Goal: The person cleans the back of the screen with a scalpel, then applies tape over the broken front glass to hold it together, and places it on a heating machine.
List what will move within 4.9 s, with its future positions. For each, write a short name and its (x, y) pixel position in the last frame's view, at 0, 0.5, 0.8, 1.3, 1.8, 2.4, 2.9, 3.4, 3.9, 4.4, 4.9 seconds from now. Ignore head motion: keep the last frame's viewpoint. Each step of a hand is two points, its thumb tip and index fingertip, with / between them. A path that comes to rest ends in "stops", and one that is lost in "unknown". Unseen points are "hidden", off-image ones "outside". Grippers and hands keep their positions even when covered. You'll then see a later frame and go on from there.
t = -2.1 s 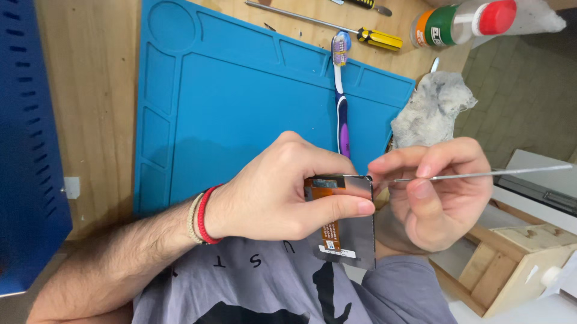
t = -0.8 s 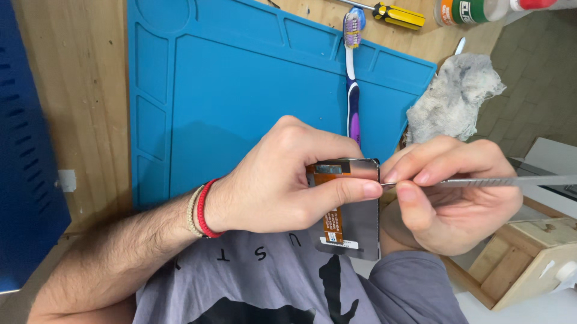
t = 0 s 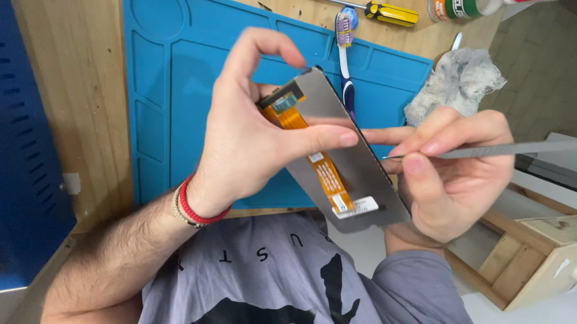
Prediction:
phone screen with orange flex cable: (335, 155) (310, 138) (325, 154) (321, 148) (319, 146) (309, 137) (301, 131) (289, 119) (315, 146) (316, 144) (305, 140)
metal scalpel: (482, 151) (465, 155) (470, 142) (460, 124) (457, 125) (449, 136) (441, 141) (436, 151) (450, 136) (449, 136) (441, 142)
left hand: (360, 136)/(298, 68) (327, 102)/(309, 70) (349, 140)/(322, 118) (345, 134)/(305, 123) (344, 129)/(304, 119) (335, 112)/(303, 98) (321, 99)/(289, 90) (305, 80)/(271, 77) (341, 126)/(301, 117) (342, 125)/(300, 117) (332, 112)/(303, 97)
right hand: (412, 150)/(435, 145) (391, 157)/(410, 148) (404, 131)/(406, 130) (389, 112)/(410, 119) (381, 111)/(398, 119) (366, 130)/(386, 131) (357, 138)/(377, 140) (349, 160)/(363, 155) (379, 121)/(394, 126) (371, 125)/(389, 129) (359, 140)/(372, 137)

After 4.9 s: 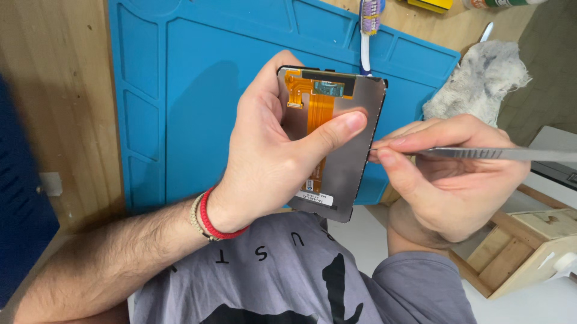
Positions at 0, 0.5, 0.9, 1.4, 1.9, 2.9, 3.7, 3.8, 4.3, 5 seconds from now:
phone screen with orange flex cable: (326, 146) (328, 143) (318, 132) (320, 123) (348, 163) (344, 156) (339, 154) (337, 152) (321, 137) (305, 131)
metal scalpel: (481, 154) (474, 161) (471, 174) (476, 180) (509, 143) (495, 149) (492, 157) (490, 158) (475, 171) (462, 132)
left hand: (360, 116)/(326, 96) (357, 112)/(320, 92) (342, 91)/(305, 72) (344, 90)/(311, 52) (376, 149)/(344, 108) (373, 142)/(335, 100) (366, 132)/(326, 99) (365, 129)/(327, 93) (353, 107)/(298, 76) (331, 103)/(273, 52)
right hand: (382, 145)/(398, 142) (383, 155)/(403, 155) (369, 176)/(389, 170) (385, 193)/(402, 179) (433, 125)/(448, 130) (403, 139)/(432, 143) (392, 151)/(414, 152) (391, 156)/(411, 154) (370, 179)/(394, 172) (364, 159)/(368, 137)

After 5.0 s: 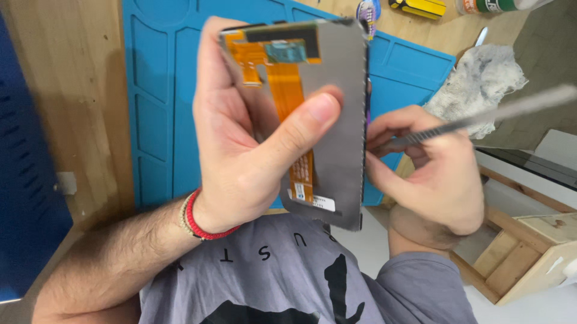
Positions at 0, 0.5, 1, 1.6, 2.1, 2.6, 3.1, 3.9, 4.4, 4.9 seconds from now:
phone screen with orange flex cable: (307, 126) (345, 165) (350, 155) (352, 137) (351, 124) (347, 158) (356, 165) (342, 139) (333, 135) (331, 138)
metal scalpel: (455, 126) (304, 64) stops
left hand: (330, 99)/(276, 53) (368, 149)/(339, 98) (377, 152)/(335, 114) (374, 144)/(338, 110) (358, 127)/(354, 102) (376, 138)/(348, 92) (382, 152)/(350, 109) (369, 138)/(324, 103) (361, 134)/(308, 103) (360, 121)/(312, 79)
right hand: (365, 158)/(368, 136) (358, 123)/(369, 139) (389, 154)/(399, 154) (382, 141)/(396, 139) (377, 116)/(376, 121) (480, 79)/(462, 125) (401, 171)/(403, 165) (368, 150)/(386, 158) (405, 120)/(401, 133) (365, 158)/(374, 160)

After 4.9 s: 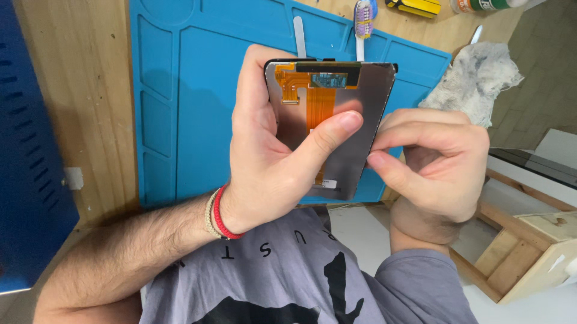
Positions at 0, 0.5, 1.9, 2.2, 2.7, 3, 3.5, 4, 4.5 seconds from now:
phone screen with orange flex cable: (329, 131) (326, 120) (326, 120) (308, 118) (342, 85) (345, 88) (320, 83) (315, 84) (322, 78)
left hand: (357, 113)/(311, 74) (347, 121)/(303, 92) (352, 124)/(314, 101) (341, 117)/(269, 86) (370, 134)/(318, 74) (376, 140)/(321, 75) (381, 134)/(259, 25) (380, 129)/(308, 63) (349, 124)/(259, 26)
right hand: (362, 151)/(372, 154) (363, 117)/(360, 131) (360, 122)/(358, 129) (380, 119)/(377, 118) (380, 147)/(406, 118) (384, 155)/(414, 126) (360, 141)/(385, 121) (361, 140)/(381, 124) (355, 128)/(368, 118)

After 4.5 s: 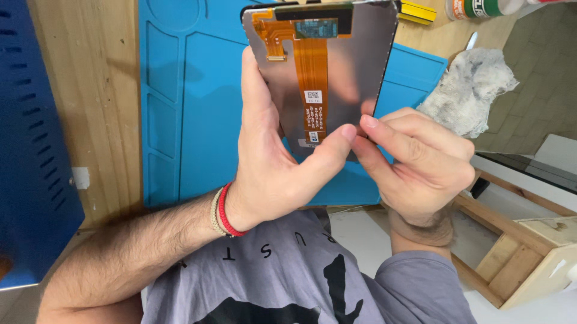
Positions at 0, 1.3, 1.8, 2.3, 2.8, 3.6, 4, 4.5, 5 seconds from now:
phone screen with orange flex cable: (322, 83) (341, 89) (352, 94) (371, 84) (214, 57) (342, 112) (341, 104) (337, 95) (296, 70)
metal scalpel: (305, 68) (305, 68) (305, 68) (305, 68) (305, 68) (406, 104) (485, 132) (460, 157) (460, 146)
left hand: (347, 127)/(262, 34) (346, 111)/(320, 45) (347, 114)/(336, 38) (361, 121)/(373, 122) (240, 25)/outside (355, 129)/(322, 29) (356, 118)/(318, 28) (358, 112)/(306, 21) (335, 94)/(244, 25)
right hand: (353, 131)/(366, 122) (397, 128)/(394, 128) (405, 127)/(397, 122) (379, 133)/(378, 124) (331, 86)/(336, 91) (368, 91)/(362, 72) (438, 147)/(450, 123) (382, 178)/(411, 160) (371, 160)/(402, 156)

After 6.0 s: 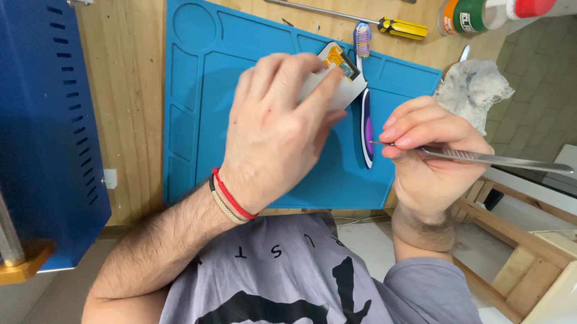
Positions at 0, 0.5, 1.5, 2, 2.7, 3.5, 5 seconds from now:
phone screen with orange flex cable: (326, 90) (319, 104) (319, 104) (323, 98) (325, 81) (343, 82) (299, 84)
metal scalpel: (469, 157) (485, 152) (511, 154) (517, 148) (473, 127) (455, 131) (436, 145)
left hand: (337, 106)/(335, 76) (343, 121)/(363, 127) (252, 19)/outside (323, 137)/(318, 51) (329, 79)/(299, 62) (360, 120)/(294, 25) (347, 115)/(220, 32)
right hand: (383, 147)/(402, 144) (413, 139)/(430, 137) (411, 136)/(426, 131) (415, 128)/(433, 128) (382, 130)/(393, 127) (362, 127)/(376, 125) (362, 153)/(386, 151)

